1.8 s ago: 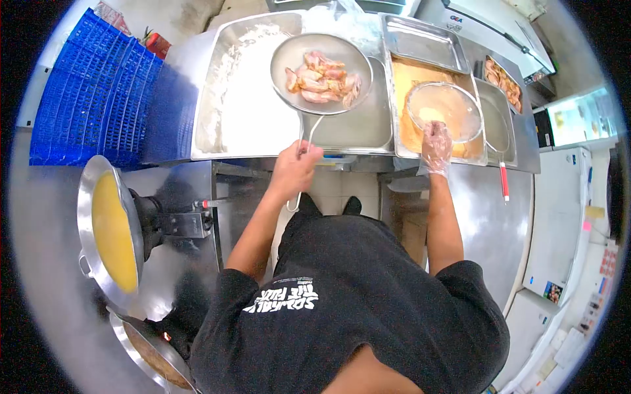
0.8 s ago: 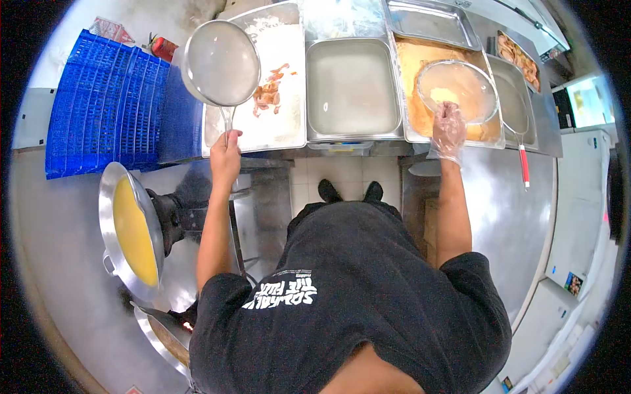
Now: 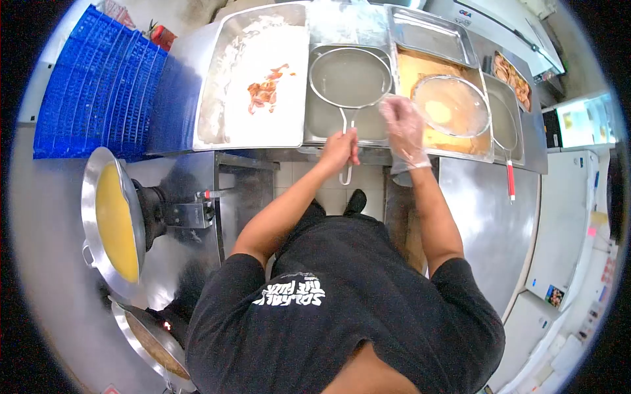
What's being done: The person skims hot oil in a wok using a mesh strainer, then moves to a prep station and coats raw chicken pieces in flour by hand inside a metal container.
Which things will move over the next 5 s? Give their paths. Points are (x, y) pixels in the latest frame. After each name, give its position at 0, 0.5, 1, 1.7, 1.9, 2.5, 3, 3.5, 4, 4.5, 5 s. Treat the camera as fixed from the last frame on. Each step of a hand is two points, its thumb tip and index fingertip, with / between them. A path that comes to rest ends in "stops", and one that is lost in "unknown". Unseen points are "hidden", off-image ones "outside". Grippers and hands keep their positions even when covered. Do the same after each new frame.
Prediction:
bunch of raw chicken pieces: (265, 91) (265, 91) (260, 95) (256, 94) (255, 96) (260, 102) (260, 98) (270, 103) hidden hidden hidden
left hand: (355, 132)/(356, 144) (251, 142)/(263, 146) (246, 145)/(259, 155) (194, 104)/(191, 110) stops
right hand: (385, 105)/(386, 104) (281, 101)/(284, 95) (269, 102)/(276, 92) (261, 97)/(264, 76) (254, 97)/(255, 84) (257, 116)/(248, 96) (246, 103)/(241, 91) (265, 117)/(254, 92) (277, 110)/(278, 102) (274, 103)/(272, 95) (254, 122)/(242, 110)

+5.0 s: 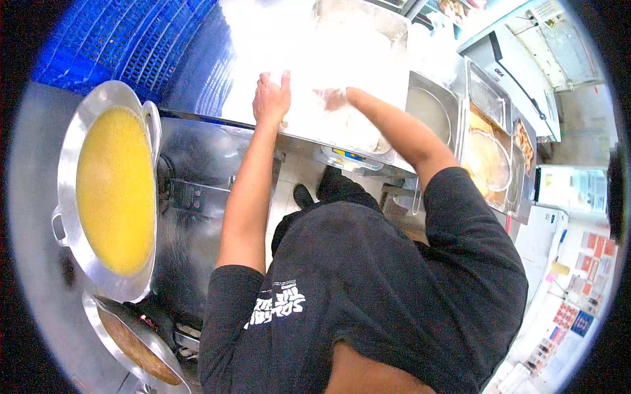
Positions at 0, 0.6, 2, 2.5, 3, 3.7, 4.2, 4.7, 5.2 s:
right hand: (324, 117)/(310, 98) (346, 109)/(335, 97) (314, 109)/(311, 89) (337, 116)/(326, 89) (336, 104)/(331, 90) (339, 105)/(339, 98) (347, 105)/(347, 99) (309, 126)/(302, 115) (330, 114)/(320, 100)

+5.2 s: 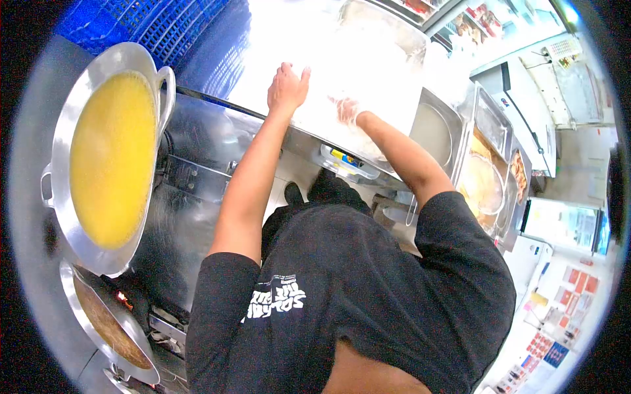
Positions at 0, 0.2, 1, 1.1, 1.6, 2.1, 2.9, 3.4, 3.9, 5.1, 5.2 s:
right hand: (339, 116)/(331, 101) (346, 110)/(345, 99) (357, 110)/(354, 99) (355, 104)/(350, 93) (345, 114)/(339, 98) (317, 116)/(316, 104) (357, 120)/(357, 108) (357, 139)/(361, 133) (350, 96)/(352, 91) (354, 106)/(345, 97) (357, 109)/(349, 101)

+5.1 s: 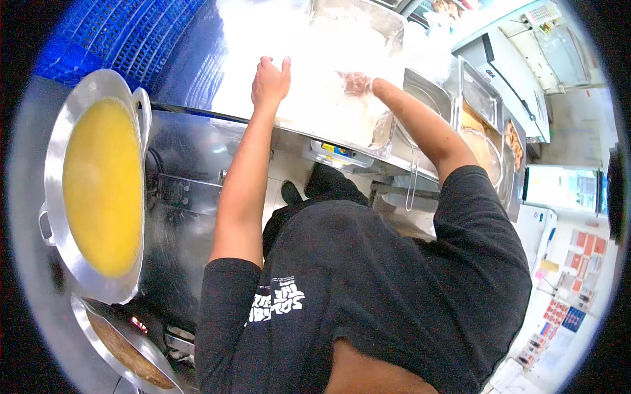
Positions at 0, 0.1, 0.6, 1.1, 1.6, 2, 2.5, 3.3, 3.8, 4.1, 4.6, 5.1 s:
bunch of raw chicken pieces: hidden hidden hidden hidden hidden hidden hidden hidden hidden (359, 77) (360, 85) (335, 89)
right hand: (337, 97)/(327, 89) (341, 99)/(332, 92) (345, 92)/(343, 87) (335, 126)/(338, 120) (328, 87)/(320, 78) (324, 112)/(318, 101) (301, 118)/(297, 104) (328, 113)/(326, 103) (348, 78)/(351, 77) (357, 73)/(358, 70) (353, 84)/(353, 78) (331, 87)/(333, 85)

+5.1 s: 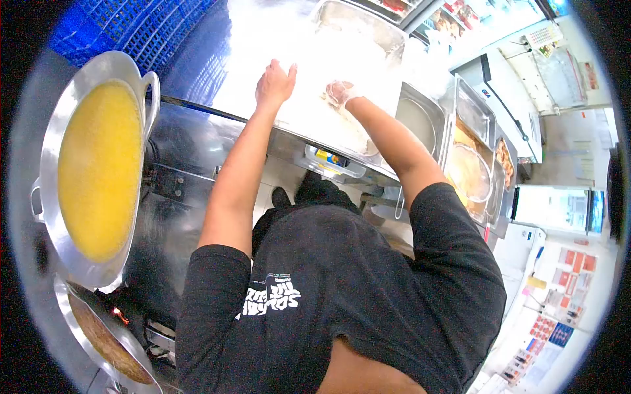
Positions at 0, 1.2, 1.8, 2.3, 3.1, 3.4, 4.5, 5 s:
bunch of raw chicken pieces: (334, 97) (352, 90) (392, 83) (416, 132) (415, 120) stops
left hand: (295, 66)/(276, 65) (305, 48)/(288, 40) (315, 38)/(301, 29) (285, 71)/(271, 71) unknown
right hand: (330, 95)/(332, 93) (347, 84)/(347, 82) (383, 75)/(387, 76) (424, 126)/(423, 124) (313, 114)/(307, 100) (340, 91)/(344, 87) (347, 87)/(348, 86) (344, 100)/(345, 97)

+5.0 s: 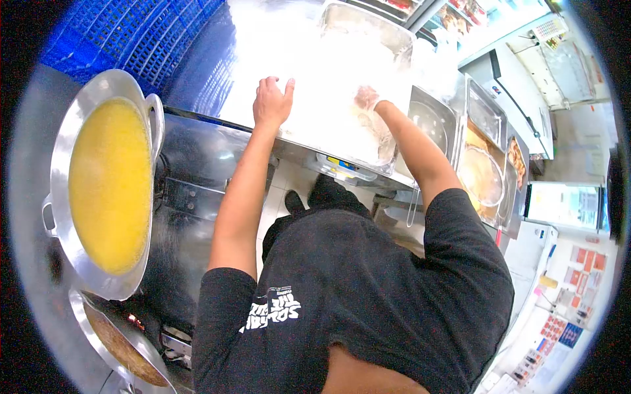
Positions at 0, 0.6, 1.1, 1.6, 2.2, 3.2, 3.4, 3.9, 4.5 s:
left hand: (293, 82)/(275, 80) (292, 83)/(276, 80) (351, 62)/(343, 53) (320, 70)/(304, 58) (294, 83)/(276, 81) (293, 84)/(276, 84) (293, 84)/(276, 85) (294, 84)/(278, 84) (351, 62)/(343, 50)
right hand: (354, 106)/(354, 102) (351, 104)/(350, 100) (340, 105)/(338, 97) (407, 116)/(410, 108) (360, 131)/(359, 122) (365, 92)/(366, 91) (368, 93)/(371, 91) (363, 96)/(363, 94) (338, 89)/(349, 82)

